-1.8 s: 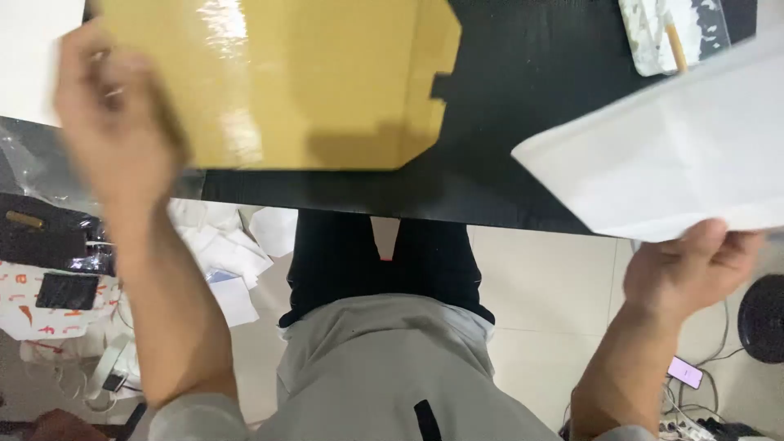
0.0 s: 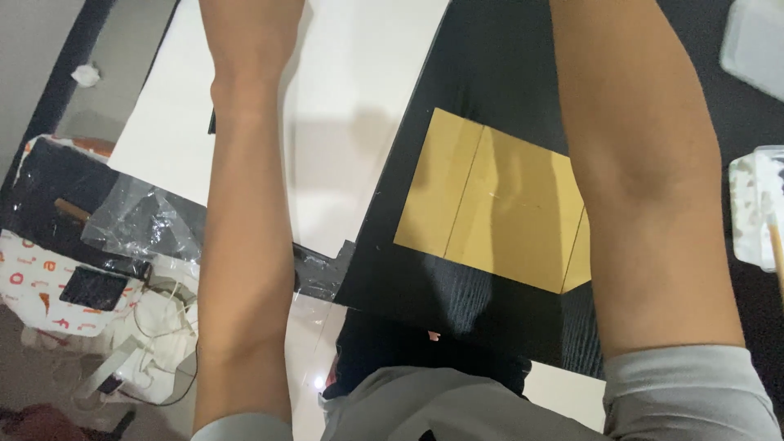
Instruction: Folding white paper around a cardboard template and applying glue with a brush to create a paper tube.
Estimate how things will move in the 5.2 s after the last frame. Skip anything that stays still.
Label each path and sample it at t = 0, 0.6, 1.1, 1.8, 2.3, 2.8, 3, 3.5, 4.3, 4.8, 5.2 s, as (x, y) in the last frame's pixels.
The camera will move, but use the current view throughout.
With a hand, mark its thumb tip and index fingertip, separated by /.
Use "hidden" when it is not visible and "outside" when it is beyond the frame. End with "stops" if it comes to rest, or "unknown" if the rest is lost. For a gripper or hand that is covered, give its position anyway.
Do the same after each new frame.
yellow-brown cardboard template: (514, 206) (514, 206) (514, 206) (514, 206) (514, 206) (514, 206) (514, 206) (514, 206) (662, 381) outside (663, 233)
black ruler: (213, 120) (280, 42) (295, 42) (327, 13) (301, 24) (297, 28) (295, 29) (293, 37) (287, 56) stops
white paper sheet: (318, 123) (318, 123) (318, 123) (318, 123) (319, 108) (332, 114) (341, 119) (383, 156) (503, 160) (537, 241) (550, 243)
left hand: (295, 13)/(280, 18) (319, 5)/outside outside (281, 79)/(265, 32) (243, 77)/(245, 60) (242, 71)/(245, 61) (240, 70)/(243, 62) (239, 67)/(244, 57) (552, 201)/(552, 186) (563, 249)/(573, 261) (525, 159)/(523, 164)

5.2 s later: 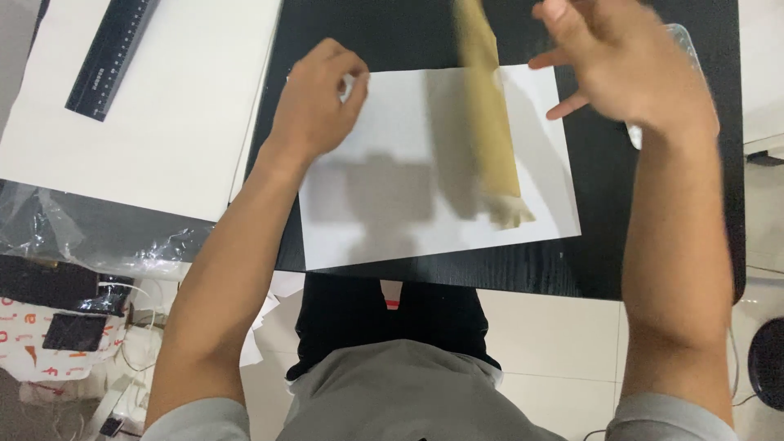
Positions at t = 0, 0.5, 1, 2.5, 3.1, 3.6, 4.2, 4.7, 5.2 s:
yellow-brown cardboard template: (488, 110) (434, 134) (443, 132) (442, 111) (444, 110) stops
white paper sheet: (435, 165) (431, 161) (431, 161) (436, 151) stops
left hand: (362, 79)/(365, 85) (357, 72)/(352, 79) (374, 101)/(373, 104) (372, 105)/(375, 86) (372, 113)/(382, 99) (369, 116)/(384, 86) (371, 116)/(386, 88) (373, 119)/(383, 91) (370, 113)/(379, 87)
right hand: (540, 9)/(538, 9) (504, 110)/(509, 81) (522, 120)/(517, 105) (513, 129)/(516, 96) (514, 133)/(512, 115) (511, 131)/(511, 109) stops

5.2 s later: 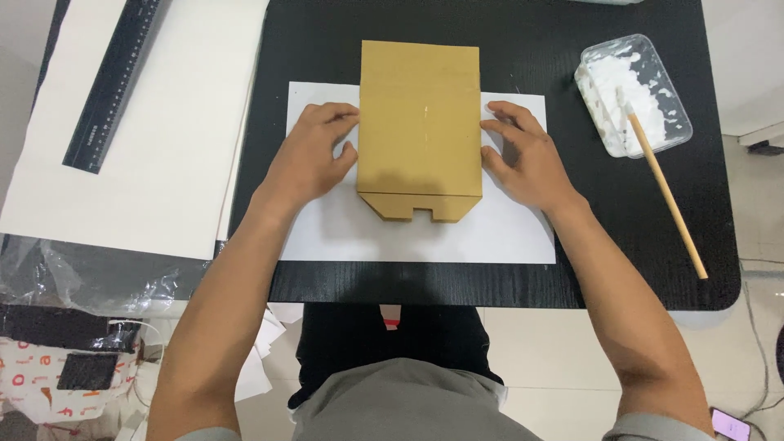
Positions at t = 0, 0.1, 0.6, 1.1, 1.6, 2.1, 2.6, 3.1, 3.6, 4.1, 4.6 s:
white paper sheet: (416, 174) (416, 174) (416, 174) (416, 174) (416, 174) (416, 174) (418, 175) (421, 175) (439, 177) (446, 173) (447, 174)
left hand: (346, 145)/(354, 119) (334, 134)/(333, 111) (323, 127)/(288, 86) (338, 138)/(327, 94) (355, 150)/(353, 136) (354, 146)/(345, 127) (330, 139)/(313, 113) (321, 135)/(268, 51) (360, 111)/(346, 119) (416, 134)/(419, 132) (408, 130)/(420, 128)
right hand: (484, 151)/(481, 125) (484, 151)/(481, 125) (483, 152)/(481, 127) (480, 153)/(483, 117) (475, 154)/(482, 124) (477, 153)/(483, 124) (479, 149)/(486, 113) (484, 151)/(490, 111) (486, 153)/(485, 131) stops

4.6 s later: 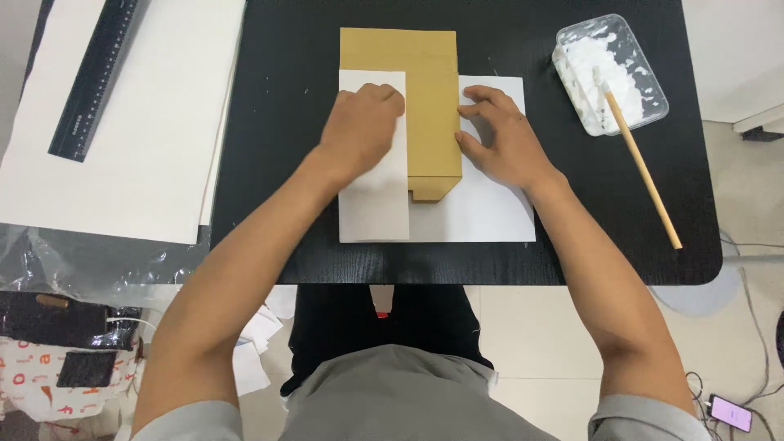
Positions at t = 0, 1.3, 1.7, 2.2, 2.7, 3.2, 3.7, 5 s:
white paper sheet: (426, 157) (427, 154) (400, 155) stops
left hand: (385, 113)/(398, 112) (381, 124)/(397, 113) (381, 126)/(396, 114) (385, 129)/(393, 92) (383, 129)/(395, 100) (384, 127)/(387, 104) (343, 123)/(359, 95) (379, 125)/(398, 116)
right hand: (458, 135)/(459, 112) (507, 123)/(513, 135) (423, 116)/(426, 126) (378, 132)/(400, 147) (403, 124)/(389, 85) (389, 128)/(387, 92) (392, 132)/(386, 89) (391, 128)/(390, 84)

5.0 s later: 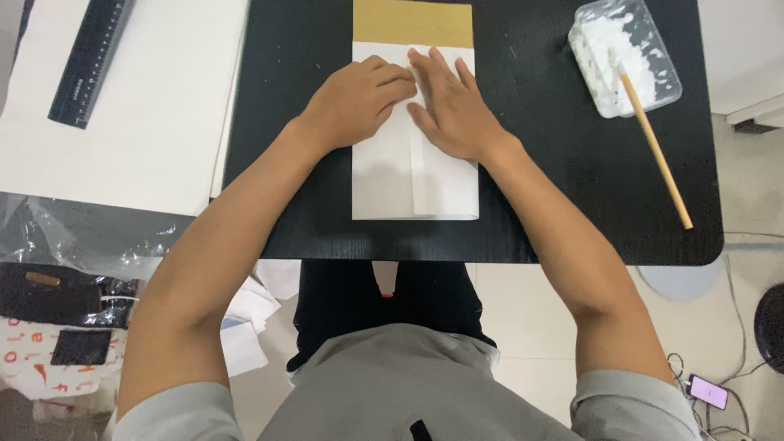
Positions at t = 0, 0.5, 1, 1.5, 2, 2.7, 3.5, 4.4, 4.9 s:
yellow-brown cardboard template: (413, 25) (413, 25) (413, 25) (397, 45) (381, 50) (420, 105) (404, 95) (374, 98) (374, 98)
white paper sheet: (414, 132) (414, 132) (412, 130) (409, 139) (401, 146) (433, 142) (423, 138) (412, 136) (412, 136)
wooden-handled glue brush: (652, 141) (652, 141) (652, 141) (652, 141) (652, 141) (652, 141) hidden (724, 37) hidden
left hand: (397, 98)/(415, 90) (400, 101)/(416, 93) (396, 101)/(415, 92) (388, 109)/(408, 99) (372, 114)/(398, 83) (414, 93)/(408, 105) (463, 109)/(444, 98) (449, 93)/(439, 88) (448, 90)/(439, 84)
right hand: (410, 100)/(411, 54) (426, 119)/(457, 70) (439, 241)/(474, 180) (461, 243)/(468, 225) (482, 215)/(483, 219) (615, 175)/(670, 161) unknown

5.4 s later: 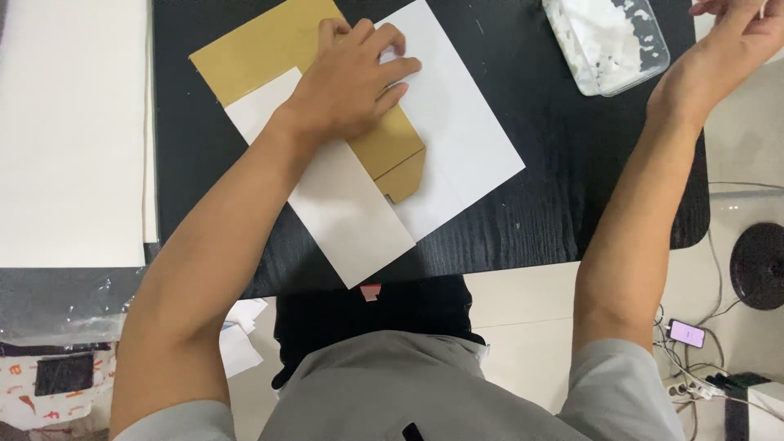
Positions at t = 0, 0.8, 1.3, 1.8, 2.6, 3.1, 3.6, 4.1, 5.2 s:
wooden-handled glue brush: hidden (571, 16) (566, 17) (578, 19) (594, 23) (596, 26) (603, 33) (605, 42) (589, 124)
left hand: (404, 81)/(413, 71) (403, 83)/(421, 60) stops
right hand: outside (524, 3)/(514, 6) (514, 5)/(504, 18) (518, 10)/(501, 31) (534, 20)/(519, 36) (533, 17)/(518, 38) (540, 28)/(538, 33) (538, 36)/(532, 42) (536, 86)/(534, 95)

